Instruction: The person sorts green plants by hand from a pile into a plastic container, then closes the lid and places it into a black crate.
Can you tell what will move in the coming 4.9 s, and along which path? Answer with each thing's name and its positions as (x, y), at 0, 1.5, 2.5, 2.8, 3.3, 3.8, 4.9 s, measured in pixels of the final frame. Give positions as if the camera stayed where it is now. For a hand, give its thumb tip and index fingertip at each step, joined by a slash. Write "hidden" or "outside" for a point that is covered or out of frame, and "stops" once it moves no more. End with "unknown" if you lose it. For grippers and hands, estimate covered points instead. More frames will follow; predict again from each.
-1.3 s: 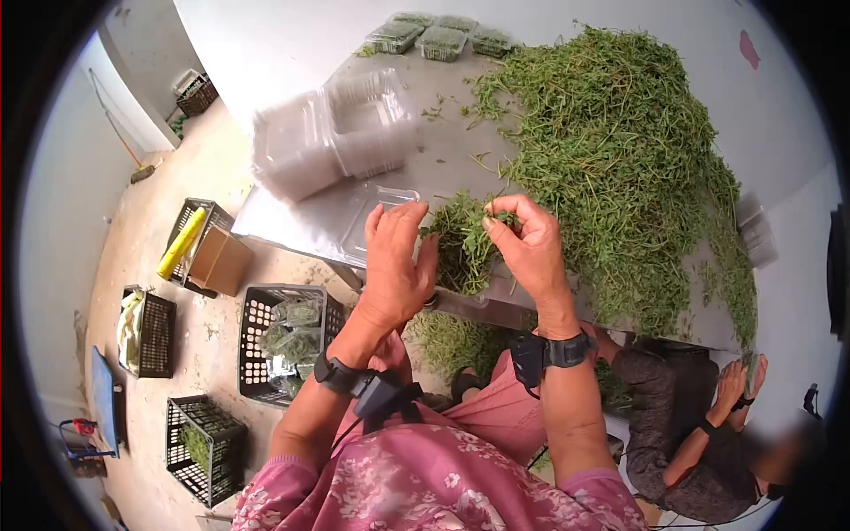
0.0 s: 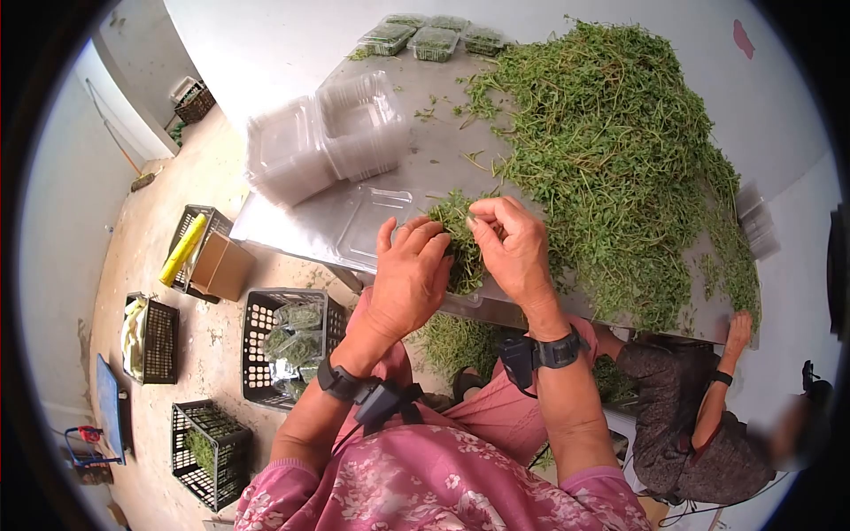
left hand: (443, 262)/(447, 238) (442, 263)/(444, 231) (471, 288)/(456, 238) (452, 303)/(449, 275) (473, 327)/(477, 311) (390, 252)/(387, 229) (403, 235)/(404, 226)
right hand: (472, 224)/(476, 212) (488, 209)/(488, 202) (495, 217)/(500, 214) (490, 219)/(496, 215) (484, 222)/(484, 215) (492, 214)/(494, 207) (472, 235)/(473, 225)

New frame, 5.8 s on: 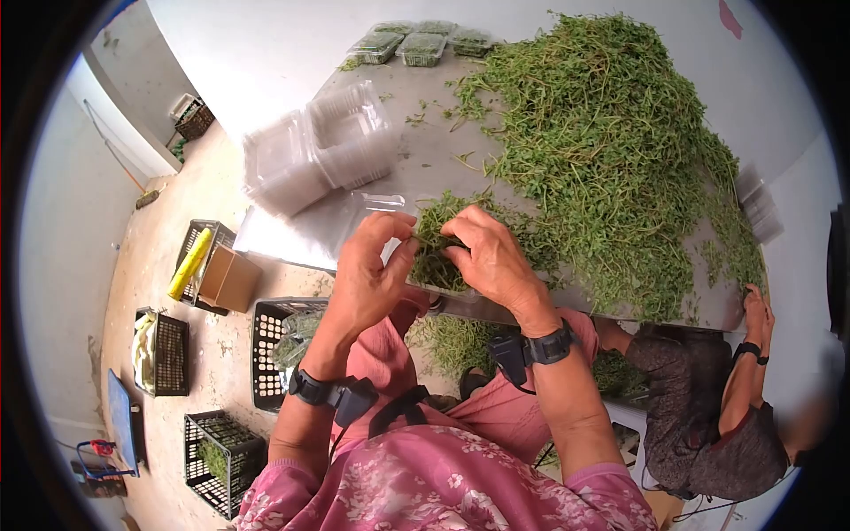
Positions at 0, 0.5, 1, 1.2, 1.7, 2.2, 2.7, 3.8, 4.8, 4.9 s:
left hand: (411, 246)/(405, 236) (394, 253)/(396, 244) (424, 231)/(435, 220) (426, 230)/(434, 219) (417, 236)/(423, 227) (423, 238)/(428, 234) (421, 239)/(427, 234) (406, 207)/(412, 192) (446, 250)/(447, 247) (445, 252)/(449, 244)
right hand: (452, 251)/(448, 231) (452, 251)/(450, 231) (455, 246)/(455, 230) (454, 248)/(453, 231) (455, 251)/(452, 233) (457, 257)/(454, 238) (459, 256)/(456, 238) (464, 225)/(469, 220) (473, 220)/(476, 215) (472, 220)/(476, 215)

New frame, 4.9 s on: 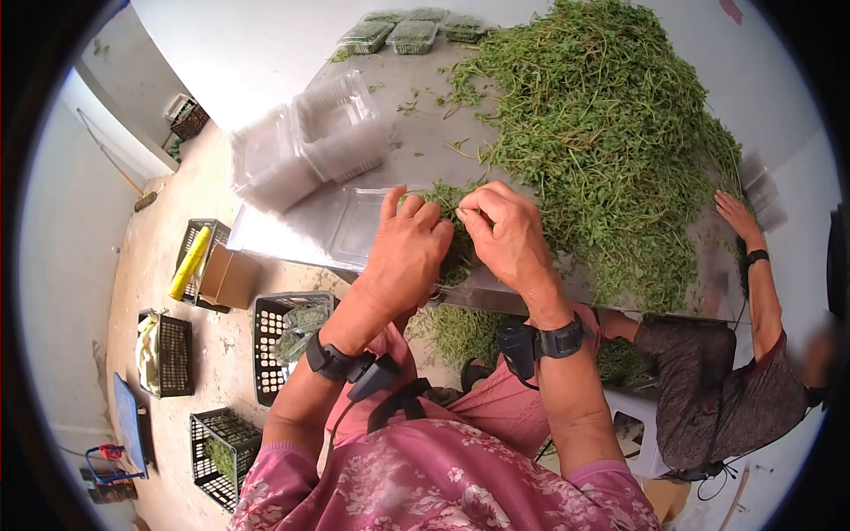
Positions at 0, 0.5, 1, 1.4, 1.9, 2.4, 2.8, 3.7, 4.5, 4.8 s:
left hand: (437, 245)/(441, 236) (417, 211)/(425, 198) (414, 231)/(421, 222) (427, 248)/(430, 229) (449, 253)/(452, 219) (410, 257)/(414, 239) (416, 261)/(418, 241) (412, 245)/(416, 231) (424, 252)/(422, 230) (422, 251)/(420, 231)
right hand: (464, 211)/(468, 205) (465, 213)/(468, 209) (462, 215)/(466, 209) (462, 215)/(467, 214) (478, 200)/(480, 198) (460, 220)/(463, 214) (447, 234)/(448, 221) (454, 218)/(458, 216) stops

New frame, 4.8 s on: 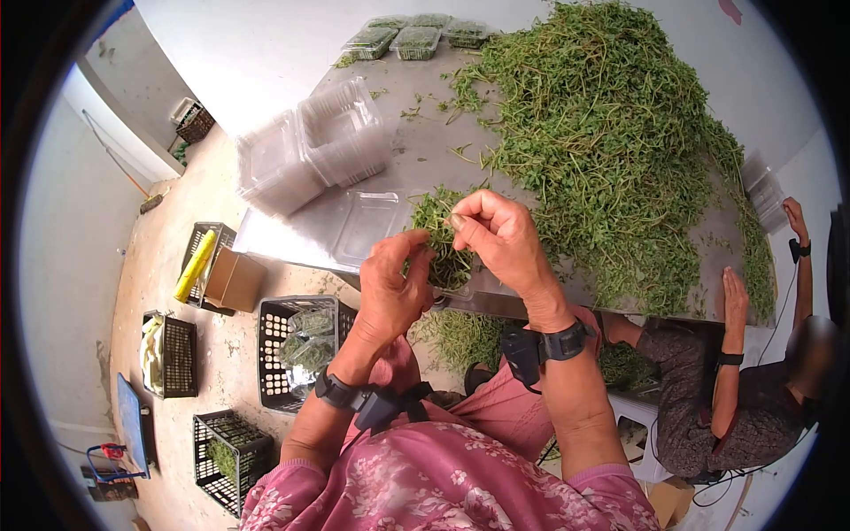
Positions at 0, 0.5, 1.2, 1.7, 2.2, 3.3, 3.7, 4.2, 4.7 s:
small bunch of green plant sprigs: (442, 239) (443, 230) (440, 220) (435, 224) (435, 226) (436, 237) (426, 239) stops
left hand: (424, 253)/(422, 235) (423, 243)/(425, 229) (419, 244)/(422, 228) (421, 241)/(421, 229) (413, 237)/(411, 229) (415, 245)/(421, 233) (378, 270)/(380, 259) (413, 292)/(403, 269) (426, 298)/(407, 268)
right hand: (452, 221)/(455, 224) (434, 299)/(436, 291) (427, 276)/(442, 263) (434, 264)/(444, 257) (434, 278)/(436, 255) (441, 257)/(450, 248) (439, 271)/(440, 261) stops

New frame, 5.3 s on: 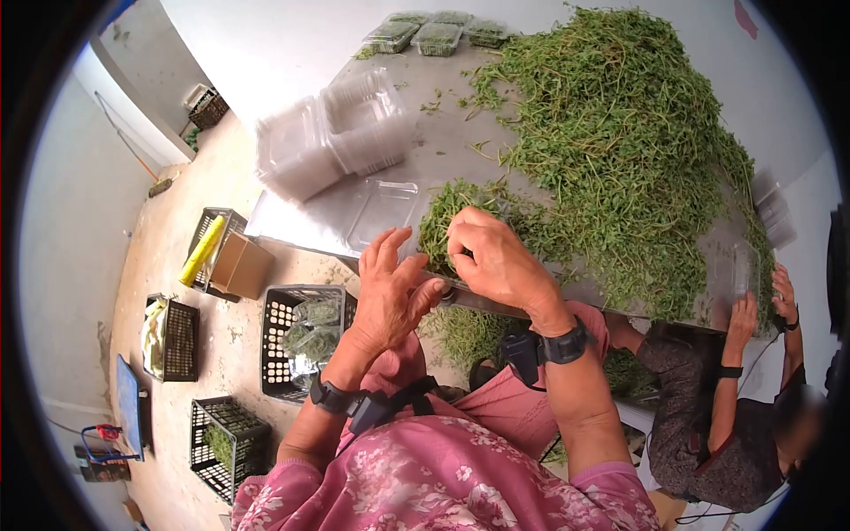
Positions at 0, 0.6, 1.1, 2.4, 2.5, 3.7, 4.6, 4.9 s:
small bunch of green plant sprigs: (445, 228) (451, 231) (461, 230) (458, 230) (458, 231) (465, 231) (473, 227) (472, 228)
left hand: (443, 287)/(424, 258) (442, 284)/(424, 257) (439, 247)/(439, 233) (436, 256)/(437, 243) (436, 255)/(437, 243) (443, 263)/(449, 252) (478, 247)/(470, 213) (472, 253)/(473, 214)
right hand: (458, 251)/(462, 251) (464, 230)/(467, 225) (486, 211)/(489, 207) (467, 232)/(470, 231) (466, 232)/(469, 231) (506, 192)/(510, 192) (531, 179)/(532, 179) (529, 182)/(530, 181)

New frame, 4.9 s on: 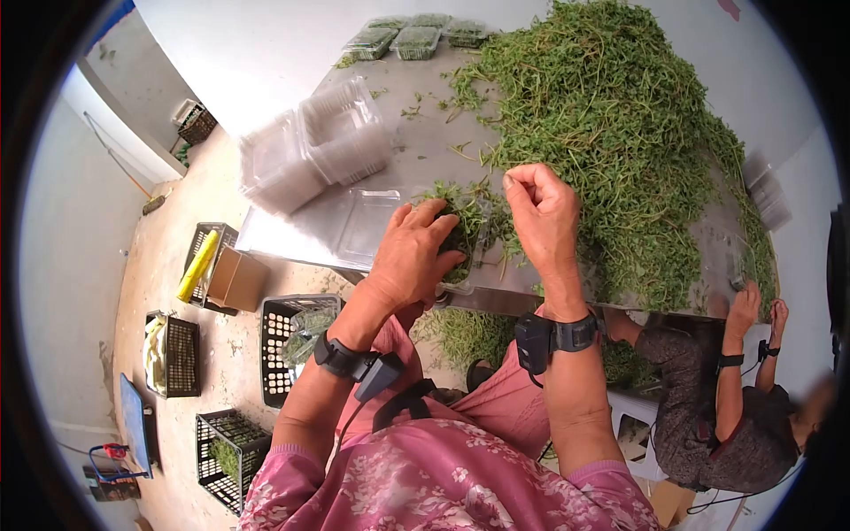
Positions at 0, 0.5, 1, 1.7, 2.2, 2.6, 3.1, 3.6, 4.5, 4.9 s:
right hand: (507, 181)/(509, 181) (497, 189)/(498, 190) (482, 196)/(487, 197) (483, 199)/(486, 199) (530, 217)/(532, 217) (519, 214)/(527, 198) (507, 225)/(513, 210) (529, 205)/(530, 199) (531, 208)/(530, 198) (524, 220)/(519, 212)

